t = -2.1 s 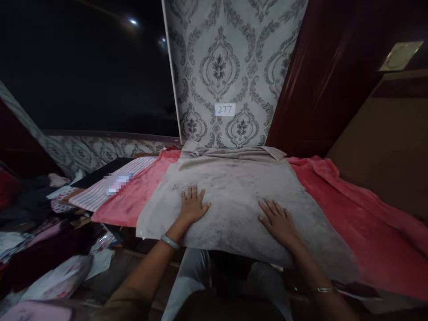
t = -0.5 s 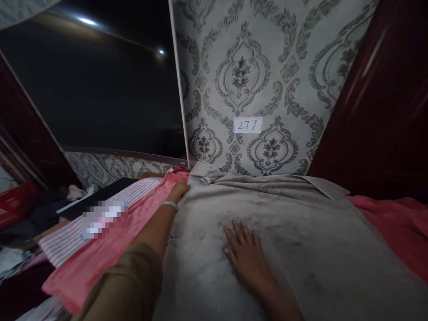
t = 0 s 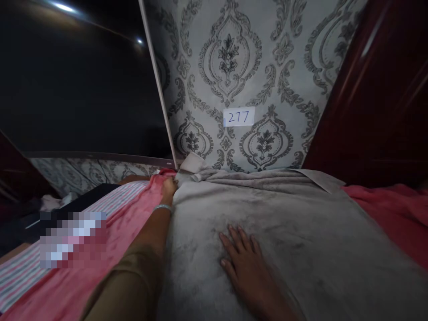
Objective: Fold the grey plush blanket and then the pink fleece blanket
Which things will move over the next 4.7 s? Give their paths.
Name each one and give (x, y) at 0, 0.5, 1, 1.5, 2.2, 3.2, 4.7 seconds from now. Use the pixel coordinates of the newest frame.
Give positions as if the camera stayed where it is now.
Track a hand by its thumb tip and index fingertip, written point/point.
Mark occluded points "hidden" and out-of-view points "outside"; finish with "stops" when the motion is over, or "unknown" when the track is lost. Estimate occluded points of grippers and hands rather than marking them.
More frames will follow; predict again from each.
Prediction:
grey plush blanket: (254, 234) (254, 235) (253, 236) (249, 235) (260, 288) stops

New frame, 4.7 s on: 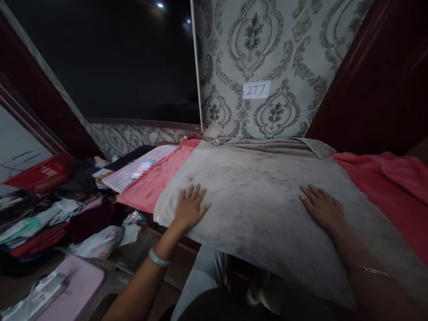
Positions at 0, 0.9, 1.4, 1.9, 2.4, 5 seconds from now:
left hand: (209, 205)/(206, 190) (243, 213)/(243, 198) (238, 217)/(235, 200) (218, 200)/(212, 191) (331, 256)/(324, 227) (209, 162)/(203, 157)
right hand: (302, 197)/(300, 188) (300, 195)/(300, 187) (301, 212)/(301, 198) (322, 205)/(315, 192) (348, 216)/(348, 203) unknown

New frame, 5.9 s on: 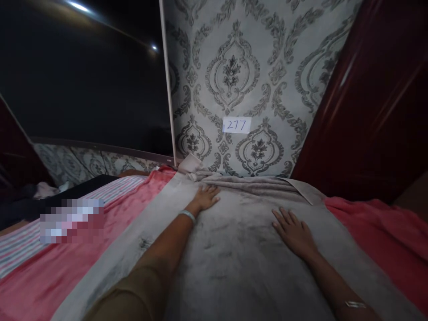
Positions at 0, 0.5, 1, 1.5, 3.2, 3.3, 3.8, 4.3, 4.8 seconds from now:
grey plush blanket: (237, 236) (237, 236) (237, 236) (234, 220) (229, 249) stops
left hand: (218, 200)/(219, 191) (184, 184)/(182, 183) (191, 187)/(194, 186) (200, 182)/(198, 185) unknown
right hand: (274, 223)/(272, 212) (273, 219)/(273, 207) (289, 207)/(289, 198) (287, 202)/(284, 196) (317, 242)/(312, 226) (305, 252)/(300, 233) (304, 259)/(300, 241) (351, 296)/(343, 271) (366, 312)/(355, 282)

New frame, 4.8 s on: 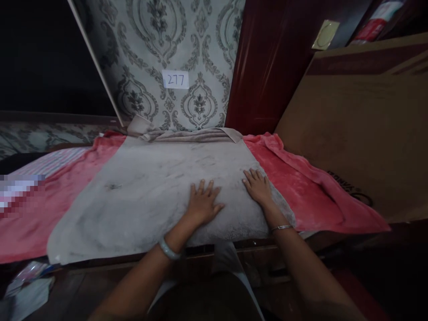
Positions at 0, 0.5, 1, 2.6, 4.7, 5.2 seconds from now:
grey plush blanket: (183, 183) (183, 183) (183, 183) (180, 179) (198, 186) (197, 187)
right hand: (244, 180)/(244, 172) (245, 181)/(245, 173) (246, 188)/(245, 180) (296, 229)/(291, 227) unknown

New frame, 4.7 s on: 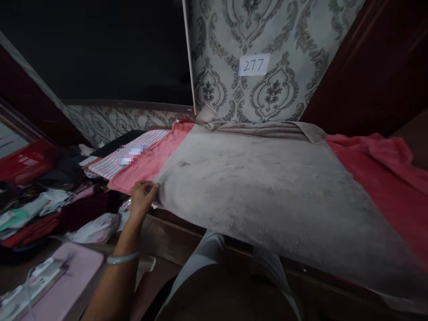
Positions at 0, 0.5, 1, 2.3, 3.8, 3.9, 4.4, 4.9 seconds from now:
grey plush blanket: (253, 178) (251, 180) (244, 164) stops
left hand: (158, 186)/(155, 189) (157, 196)/(154, 204) unknown

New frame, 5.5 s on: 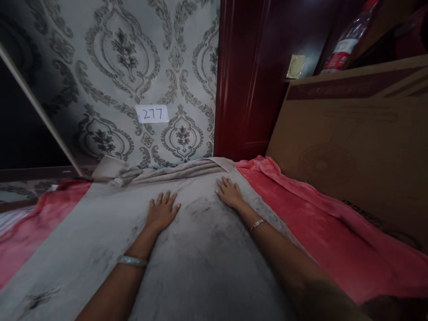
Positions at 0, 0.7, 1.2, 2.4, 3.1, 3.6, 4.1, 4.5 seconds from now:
left hand: (177, 205)/(175, 195) (177, 205)/(175, 195) (176, 203)/(175, 193) (205, 228)/(203, 212) (286, 276)/(286, 250) (243, 228)/(234, 210) (225, 219)/(220, 205) (260, 215)/(256, 202)
right hand: (216, 191)/(217, 181) (237, 180)/(238, 176) (230, 204)/(230, 194) (274, 251)/(274, 232) (312, 236)/(297, 216) (303, 239)/(282, 221) (284, 208)/(283, 194) (285, 207)/(278, 197)

